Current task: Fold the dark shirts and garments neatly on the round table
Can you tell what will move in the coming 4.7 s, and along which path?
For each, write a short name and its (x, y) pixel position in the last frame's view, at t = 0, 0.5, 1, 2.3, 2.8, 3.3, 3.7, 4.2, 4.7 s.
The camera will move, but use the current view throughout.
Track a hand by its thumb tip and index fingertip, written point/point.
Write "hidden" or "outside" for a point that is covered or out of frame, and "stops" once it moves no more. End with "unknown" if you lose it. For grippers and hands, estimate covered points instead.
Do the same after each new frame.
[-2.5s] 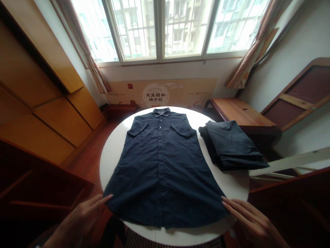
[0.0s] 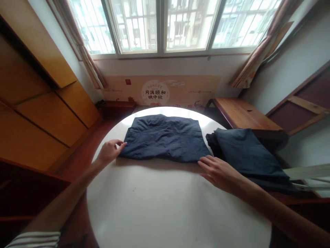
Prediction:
navy button-up shirt: (164, 139) (163, 140) (163, 142) (163, 151) (158, 180) (158, 180) (157, 177) (172, 190) (172, 165)
left hand: (127, 143)/(125, 145) (121, 144)/(120, 145) (130, 150)/(131, 146) (155, 174)/(165, 164) (119, 202)/(127, 185) (132, 190)/(129, 172) (125, 185)/(122, 170) (100, 206)/(97, 177) (141, 152)/(132, 139)
right hand: (200, 169)/(199, 167) (208, 163)/(205, 167) (197, 169)/(195, 165) (192, 180)/(184, 179) (171, 146)/(173, 146) (159, 142)/(166, 140) (163, 139)/(165, 138) (248, 173)/(235, 157) unknown

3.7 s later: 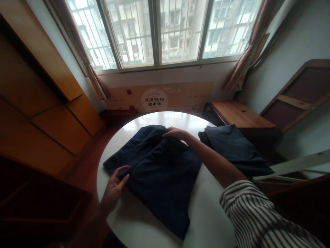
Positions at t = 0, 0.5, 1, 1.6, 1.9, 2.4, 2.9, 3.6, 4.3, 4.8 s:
navy button-up shirt: (156, 169) (164, 164) (169, 159) (165, 160) (165, 161) (164, 145) (167, 147) (165, 150) (166, 146) (168, 168)
left hand: (130, 174)/(127, 165) (113, 181)/(110, 162) (142, 147)/(135, 138) (137, 158)/(133, 151) (143, 154)/(139, 149) (142, 136)/(136, 132) (149, 156)/(142, 145) (154, 143)/(153, 137) (147, 135)/(145, 134) (143, 185)/(147, 179)
right hand: (161, 137)/(163, 137) (211, 146)/(207, 139) unknown

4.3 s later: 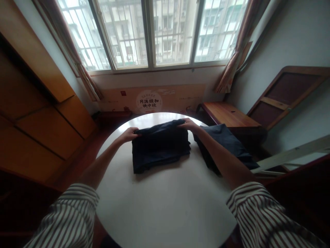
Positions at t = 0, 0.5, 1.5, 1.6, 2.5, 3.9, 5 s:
navy button-up shirt: (161, 146) (164, 167) (164, 166) (164, 167) (165, 166) (162, 164) (167, 175)
left hand: (143, 135)/(140, 135) (139, 185)/(143, 179) (132, 147)/(131, 152) (132, 147)/(132, 148) (148, 152)/(149, 146) (155, 187)/(150, 167) (168, 195)/(177, 189)
right hand: (175, 127)/(178, 125) (208, 169)/(198, 168) (183, 142)/(185, 143) (181, 142)/(182, 142) (150, 166)/(149, 154) (179, 156)/(178, 147) (165, 151)/(166, 143)

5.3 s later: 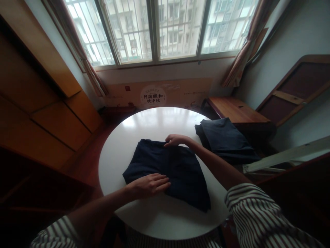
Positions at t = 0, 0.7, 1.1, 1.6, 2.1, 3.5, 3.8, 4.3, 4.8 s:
navy button-up shirt: (168, 171) (166, 161) (165, 163) (165, 153) (164, 150) (164, 154) (167, 149) (163, 149) (162, 152)
left hand: (161, 186)/(170, 184) (151, 150)/(146, 140) (152, 155)/(151, 144) (153, 139)/(146, 134) (153, 135)/(153, 129) (156, 144)/(154, 137) (156, 137)/(156, 137) (155, 132)/(152, 128) (153, 135)/(154, 134)
right hand: (164, 147)/(170, 147) (176, 150)/(176, 146) (180, 153)/(179, 150) (178, 143)/(180, 139) (174, 136)/(175, 129) (169, 146)/(167, 137) (177, 140)/(184, 130) (180, 144)/(180, 136) (177, 144)/(174, 137)

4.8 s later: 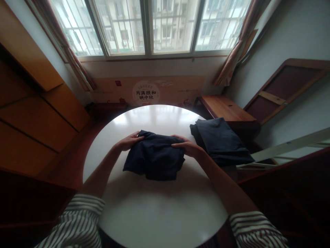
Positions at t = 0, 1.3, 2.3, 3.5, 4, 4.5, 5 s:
navy button-up shirt: (156, 156) (189, 138) (216, 142) (220, 139) stops
left hand: (146, 137)/(147, 135) (170, 125)/(171, 124) (227, 145)/(225, 133) (152, 142)/(154, 137) (156, 156)/(156, 138) (156, 160)/(155, 139) (156, 160)/(156, 138)
right hand: (172, 146)/(169, 138) (212, 138)/(211, 128) (245, 137)/(243, 136) (171, 143)/(169, 140) (165, 159)/(165, 141) stops

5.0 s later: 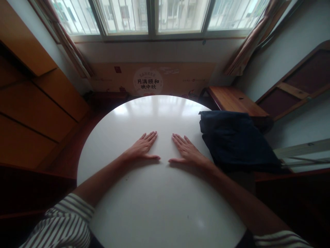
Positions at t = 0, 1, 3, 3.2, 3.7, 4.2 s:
navy button-up shirt: (236, 140) (236, 140) (113, 124) (122, 134) (123, 133) (112, 135)
folded dark gray garment: hidden hidden (247, 146) (242, 142) (243, 145) (153, 160)
left hand: (159, 159)/(159, 135) (156, 143)/(154, 142) (112, 111)/(119, 111) (134, 127)/(135, 123) (145, 139)/(147, 134) (127, 129)/(142, 125)
right hand: (169, 162)/(170, 137) (173, 149)/(173, 147) (204, 135)/(221, 127) (206, 139)/(217, 131) (223, 133)/(219, 131) (172, 157)/(171, 155)

